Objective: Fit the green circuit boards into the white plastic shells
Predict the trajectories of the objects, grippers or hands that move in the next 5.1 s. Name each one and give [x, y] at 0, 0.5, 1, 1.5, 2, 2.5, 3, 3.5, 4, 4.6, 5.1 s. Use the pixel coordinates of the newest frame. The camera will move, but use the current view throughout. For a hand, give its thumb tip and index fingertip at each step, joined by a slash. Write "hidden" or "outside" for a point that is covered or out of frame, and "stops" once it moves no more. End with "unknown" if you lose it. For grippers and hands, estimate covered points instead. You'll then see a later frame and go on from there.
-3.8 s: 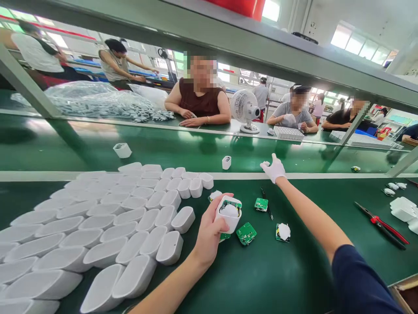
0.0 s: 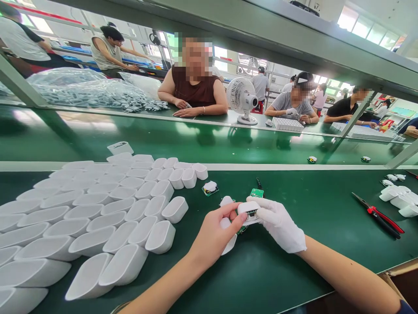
white plastic shell with circuit board inside: [248, 212] [250, 216] [235, 201] [233, 198] [231, 197] [231, 197] [230, 197] [232, 198] stops
white plastic shell: [228, 238] [234, 245] [225, 233] stops
black tweezers: [259, 184] [259, 184] [259, 184] [263, 189] [256, 201] [265, 195] [279, 200] [275, 209] [271, 219] [273, 212] [275, 211]
left hand: [247, 213]/[246, 218] [248, 216]/[246, 227] [235, 202]/[235, 200] [232, 198]/[230, 207] [230, 197]/[231, 198] [230, 197]/[229, 204] [230, 198]/[230, 198] [230, 197]/[230, 199] [231, 198]/[231, 203] [230, 198]/[231, 197] [232, 197]/[232, 208]
right hand: [254, 211]/[246, 202] [248, 217]/[245, 212] [264, 202]/[263, 200] [267, 197]/[265, 199] [276, 197]/[271, 194] [265, 190]/[259, 191] [264, 202]/[264, 200] [261, 210]/[256, 208] [257, 216]/[249, 216] [259, 213]/[255, 210] [258, 212]/[255, 208]

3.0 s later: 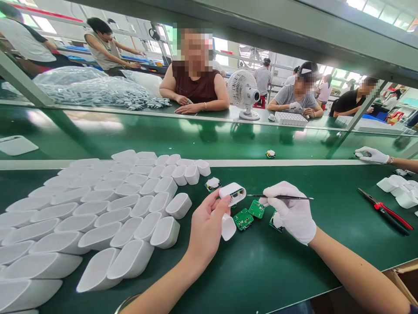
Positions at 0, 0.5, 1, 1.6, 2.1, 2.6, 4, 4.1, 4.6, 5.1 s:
white plastic shell with circuit board inside: [232, 194] [233, 195] [235, 196] [233, 196] [235, 196] [237, 198] [190, 191] [188, 189] [192, 185] [226, 181]
white plastic shell: [228, 227] [228, 228] [229, 228] [229, 228] [229, 227] [230, 230] [209, 231] [208, 228] [209, 221] [214, 227]
black tweezers: [282, 197] [277, 206] [274, 216] [276, 209] [278, 208] [270, 203] hidden hidden [266, 210] [266, 210]
green circuit board with white pad: [270, 154] [270, 154] [270, 154] [270, 154] [270, 154] [270, 154] [270, 154] [150, 142] [230, 178] [232, 182]
left hand: [231, 194]/[232, 195] [231, 194]/[232, 195] [232, 195]/[233, 199] [232, 194]/[233, 193] [233, 194]/[234, 205] [232, 194]/[234, 211] [198, 191]/[217, 187] [195, 189]/[215, 186] [204, 182]/[212, 207] [213, 185]/[229, 205]
right hand: [267, 199]/[267, 196] [264, 206]/[258, 205] [259, 213]/[251, 213] [261, 210]/[257, 207] [261, 209]/[257, 205] [256, 205]/[254, 202] [186, 151]/[188, 144] [176, 151]/[179, 148] [235, 175]/[230, 164] [234, 174]/[229, 171]

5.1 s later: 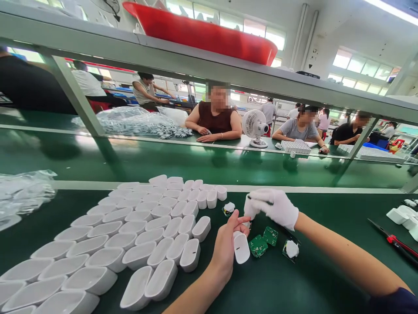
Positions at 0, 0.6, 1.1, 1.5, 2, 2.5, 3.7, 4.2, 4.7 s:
white plastic shell with circuit board inside: [252, 206] [267, 175] stops
white plastic shell: [241, 248] [245, 273] [248, 295] [264, 258] [253, 228] [256, 237] [256, 244] stops
green circuit board with white pad: [251, 206] [253, 211] [253, 211] [257, 206] [277, 205] [285, 227] [272, 238] stops
left hand: [242, 209]/[251, 228] [274, 268]/[264, 290] [226, 313]/[265, 298] [255, 272]/[272, 252] [254, 238]/[256, 217] [264, 243]/[259, 206] [250, 246]/[265, 228] [249, 246]/[265, 231] [250, 245]/[266, 231]
right hand: [254, 200]/[249, 196] [257, 199]/[256, 181] [255, 216]/[250, 203] [254, 209]/[257, 196] [276, 215]/[273, 200] [280, 245]/[281, 229] [271, 255]/[268, 242] [272, 254]/[267, 245] [269, 256]/[264, 244]

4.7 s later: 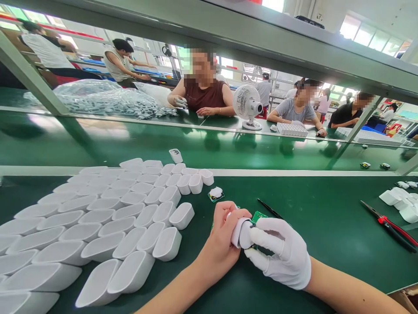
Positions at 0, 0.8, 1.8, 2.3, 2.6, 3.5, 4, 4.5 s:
white plastic shell: [240, 232] [248, 235] [259, 226] [247, 211] [241, 207] [251, 213] stops
black tweezers: [269, 208] [269, 208] [269, 208] [269, 208] [276, 213] [283, 197] stops
green circuit board with white pad: [247, 235] [250, 238] [254, 225] [247, 211] [241, 206] [251, 213] stops
left hand: [234, 233]/[251, 219] [247, 248]/[260, 214] [259, 230]/[262, 231] [245, 212]/[246, 215] [239, 207]/[242, 209] [251, 216]/[246, 211] [251, 214]/[248, 216] [252, 217]/[248, 215]
right hand: [253, 246]/[246, 236] [249, 251]/[244, 229] [253, 227]/[253, 232] [264, 214]/[264, 208] [272, 215]/[267, 211] [276, 200]/[281, 190] [274, 203]/[280, 194] [272, 205]/[279, 195]

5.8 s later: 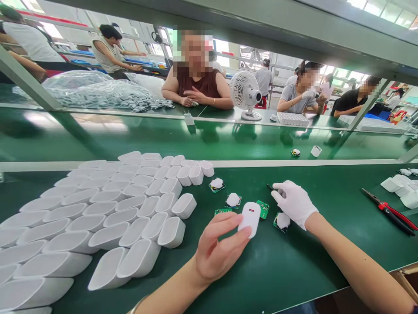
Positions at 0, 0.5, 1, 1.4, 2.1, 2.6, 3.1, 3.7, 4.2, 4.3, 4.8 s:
white plastic shell: [250, 220] [254, 208] [259, 150] [178, 145] stops
white plastic shell: [184, 206] [184, 206] [174, 201] [192, 198] [222, 193] [226, 203] [222, 192] [228, 199] [231, 198] [228, 198] [226, 209]
black tweezers: [274, 190] [283, 201] stops
green circuit board with white pad: [233, 201] [233, 201] [233, 201] [237, 196] [243, 187] [252, 193] [254, 190] [265, 211] [259, 207] stops
green circuit board with white pad: [295, 153] [295, 153] [295, 153] [295, 153] [295, 153] [295, 153] [295, 153] [295, 153] [295, 153] [295, 153] [190, 148]
left hand: [243, 226]/[246, 235] [247, 218]/[252, 207] [194, 198]/[198, 194] [201, 200]/[203, 197] [230, 196]/[228, 181] [235, 204]/[238, 193] [233, 190]/[219, 173] [240, 198]/[237, 189] [242, 199]/[237, 193] [239, 199]/[233, 195] [234, 213]/[230, 201]
right hand: [274, 194]/[270, 189] [250, 223]/[248, 195] [258, 152]/[257, 150] [221, 197]/[224, 194] [253, 191]/[236, 182] [261, 186]/[257, 180] [251, 191]/[254, 177] [262, 205]/[262, 202] [255, 181]/[254, 181] [243, 168]/[243, 165] [200, 151]/[206, 152]

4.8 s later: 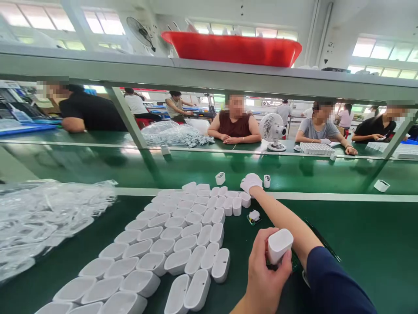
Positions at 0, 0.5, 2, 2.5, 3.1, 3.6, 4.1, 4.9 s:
white plastic shell: [280, 245] [284, 256] [290, 272] [298, 242] [301, 242] [301, 241] [299, 238] [301, 251]
green circuit board with white pad: [244, 184] [312, 221] [318, 283] [315, 253] [318, 252] [323, 250] [323, 244] [322, 267]
left hand: [284, 250]/[278, 236] [280, 260]/[288, 242] [289, 241]/[289, 246] [296, 243]/[296, 233] [305, 263]/[289, 223] [306, 260]/[290, 224] [303, 253]/[293, 230] [309, 269]/[304, 247]
right hand: [240, 182]/[244, 182] [306, 225]/[299, 205] [298, 278]/[285, 238] [301, 266]/[294, 225] [304, 263]/[299, 225] [305, 260]/[300, 224] [303, 253]/[298, 228] [306, 271]/[300, 240]

